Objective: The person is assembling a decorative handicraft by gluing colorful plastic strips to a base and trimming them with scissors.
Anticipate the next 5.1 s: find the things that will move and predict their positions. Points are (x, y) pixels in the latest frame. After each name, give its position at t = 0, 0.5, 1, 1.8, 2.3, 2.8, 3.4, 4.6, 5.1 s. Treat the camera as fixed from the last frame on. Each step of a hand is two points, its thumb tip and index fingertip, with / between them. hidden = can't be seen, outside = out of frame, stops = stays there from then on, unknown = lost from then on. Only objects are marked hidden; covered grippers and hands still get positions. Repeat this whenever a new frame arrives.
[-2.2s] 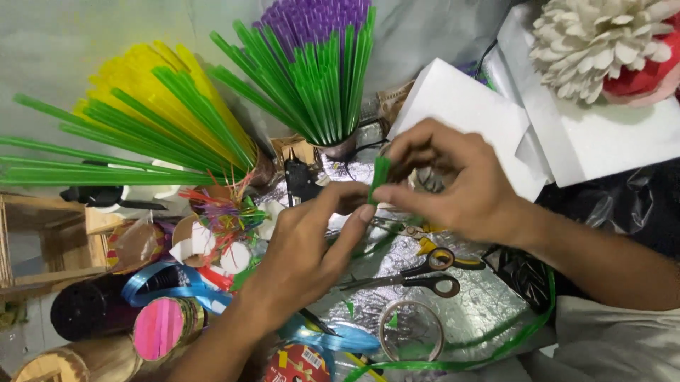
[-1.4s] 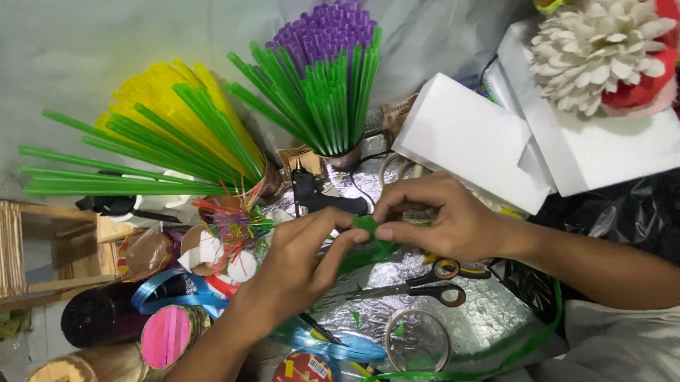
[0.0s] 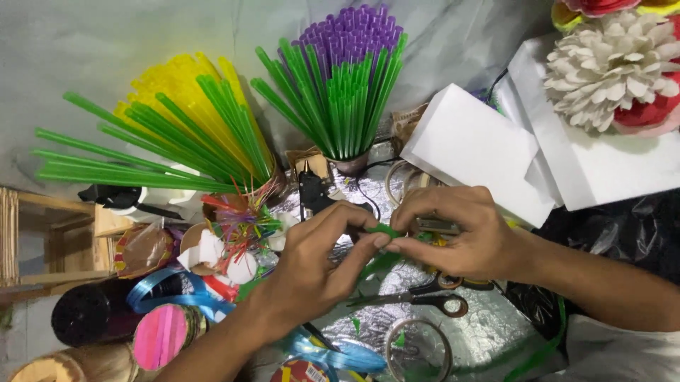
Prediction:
green plastic strip: (384, 233) (387, 229) (398, 249) (398, 234) (392, 235) (397, 236) (418, 240) (407, 258) (386, 226)
right hand: (391, 252)/(392, 228) (395, 227)/(393, 211) (397, 237)/(382, 221) (406, 229)/(395, 224) (401, 234)/(394, 227) (407, 232)/(398, 225) (426, 235)/(416, 227) (398, 228)/(382, 229) (388, 241)/(398, 235)

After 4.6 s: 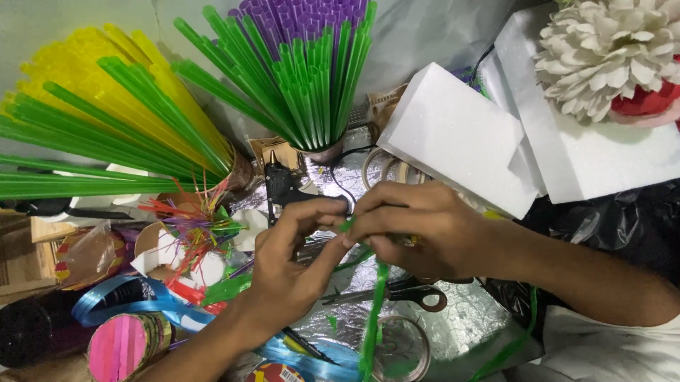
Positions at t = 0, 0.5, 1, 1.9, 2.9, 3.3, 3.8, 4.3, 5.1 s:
green plastic strip: (380, 265) (358, 230) (356, 229) (356, 231) (360, 236) (361, 245) (359, 234) (350, 218) (327, 226)
left hand: (349, 237)/(339, 204) (364, 251)/(348, 207) (347, 237)/(335, 205) (342, 233)/(327, 201) (330, 229)/(337, 221) (354, 248)/(358, 231) (349, 248)/(356, 234) (354, 245)/(365, 225) (331, 242)/(345, 199)
right hand: (370, 233)/(352, 235) (359, 247)/(370, 240) (371, 222)/(368, 226) (360, 245)/(355, 230) (365, 242)/(361, 234) (369, 241)/(351, 227) (368, 217)/(350, 199) (372, 221)/(351, 204) (411, 305)/(400, 298)

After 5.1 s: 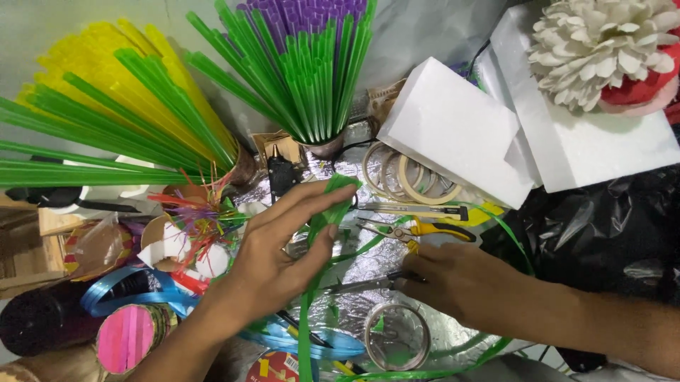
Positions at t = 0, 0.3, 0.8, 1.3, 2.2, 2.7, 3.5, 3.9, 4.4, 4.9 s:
green plastic strip: (329, 214) (315, 213) (320, 215) (330, 215) (327, 214) (329, 213) (325, 223) (328, 228) (328, 231) (331, 236)
black-handled scissors: (391, 280) (391, 283) (412, 244) (386, 229) (382, 227) (382, 228) (381, 227) (383, 230) stops
left hand: (333, 230)/(347, 188) (319, 229)/(330, 189) (314, 248)/(337, 220) (320, 241)/(348, 215) (312, 239)/(346, 212) (312, 237)/(346, 211) (311, 238)/(344, 211) (312, 243)/(350, 216) (311, 246)/(351, 220) (317, 250)/(357, 223)
right hand: (411, 293)/(401, 287) (437, 286)/(401, 278) (453, 312)/(415, 231) (394, 292)/(374, 219) (397, 290)/(375, 218) (399, 288)/(375, 221) (395, 286)/(370, 224) (398, 290)/(374, 225) (401, 296)/(376, 228) (402, 294)/(377, 230)

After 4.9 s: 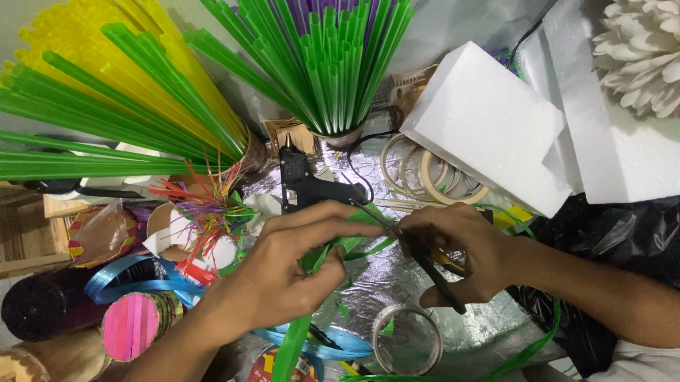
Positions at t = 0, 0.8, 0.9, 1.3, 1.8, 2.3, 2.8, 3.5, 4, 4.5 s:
left hand: (332, 256)/(378, 230) (335, 253)/(382, 231) (336, 253)/(381, 232) (337, 258)/(382, 235) (336, 258)/(381, 236) (336, 258)/(383, 234) (345, 248)/(381, 227) (346, 247)/(384, 226) (342, 246)/(380, 221) (338, 247)/(379, 223)

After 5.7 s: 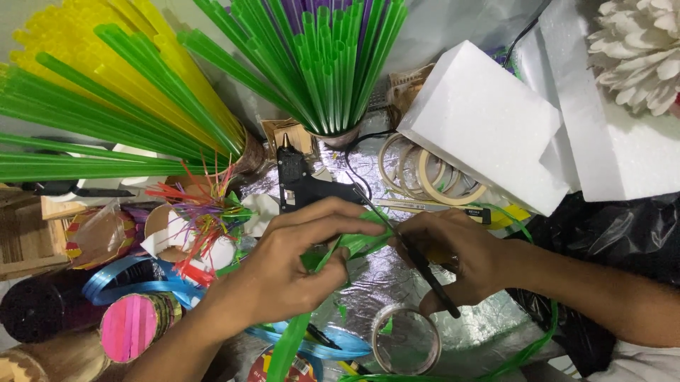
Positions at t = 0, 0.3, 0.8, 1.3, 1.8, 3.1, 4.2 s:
black-handled scissors: (404, 243) (403, 240) (402, 240) (402, 240) (403, 241) (407, 247) (419, 227)
left hand: (336, 255)/(380, 229) (337, 254)/(380, 229) (336, 255)/(380, 231) (337, 257)/(381, 235) (338, 257)/(383, 237) (339, 261)/(386, 244) (360, 245)/(388, 218)
right hand: (421, 316)/(395, 241) (419, 314)/(393, 244) (419, 313)/(392, 241) (419, 313)/(391, 242) (418, 312)/(391, 242) (427, 319)/(394, 247) (427, 305)/(404, 229)

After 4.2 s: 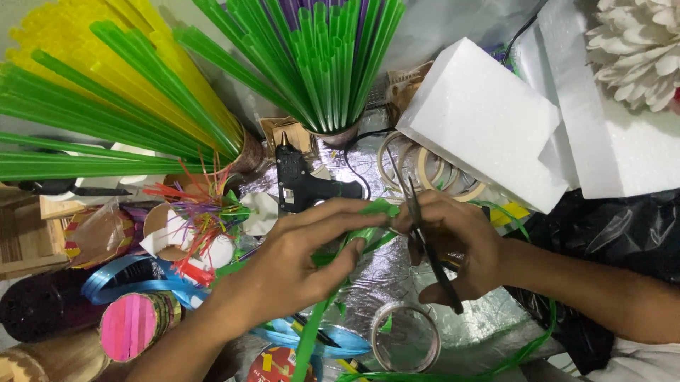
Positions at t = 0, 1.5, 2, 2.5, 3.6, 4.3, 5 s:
green plastic strip: (364, 233) (366, 228) (351, 211) (393, 230) (340, 215) (333, 206) (323, 204)
black-handled scissors: (418, 225) (417, 222) (417, 217) (452, 198) (429, 209) (401, 228) (397, 232)
left hand: (358, 244)/(386, 217) (368, 244)/(386, 215) (329, 217)/(362, 198) (382, 253)/(405, 236) (355, 221)/(365, 197) (348, 215)/(346, 179) (324, 217)/(340, 180)
right hand: (426, 303)/(402, 227) (418, 293)/(399, 215) (413, 286)/(400, 206) (412, 237)/(424, 210) (400, 253)/(407, 219) (391, 274)/(391, 230) (392, 272)/(392, 227)

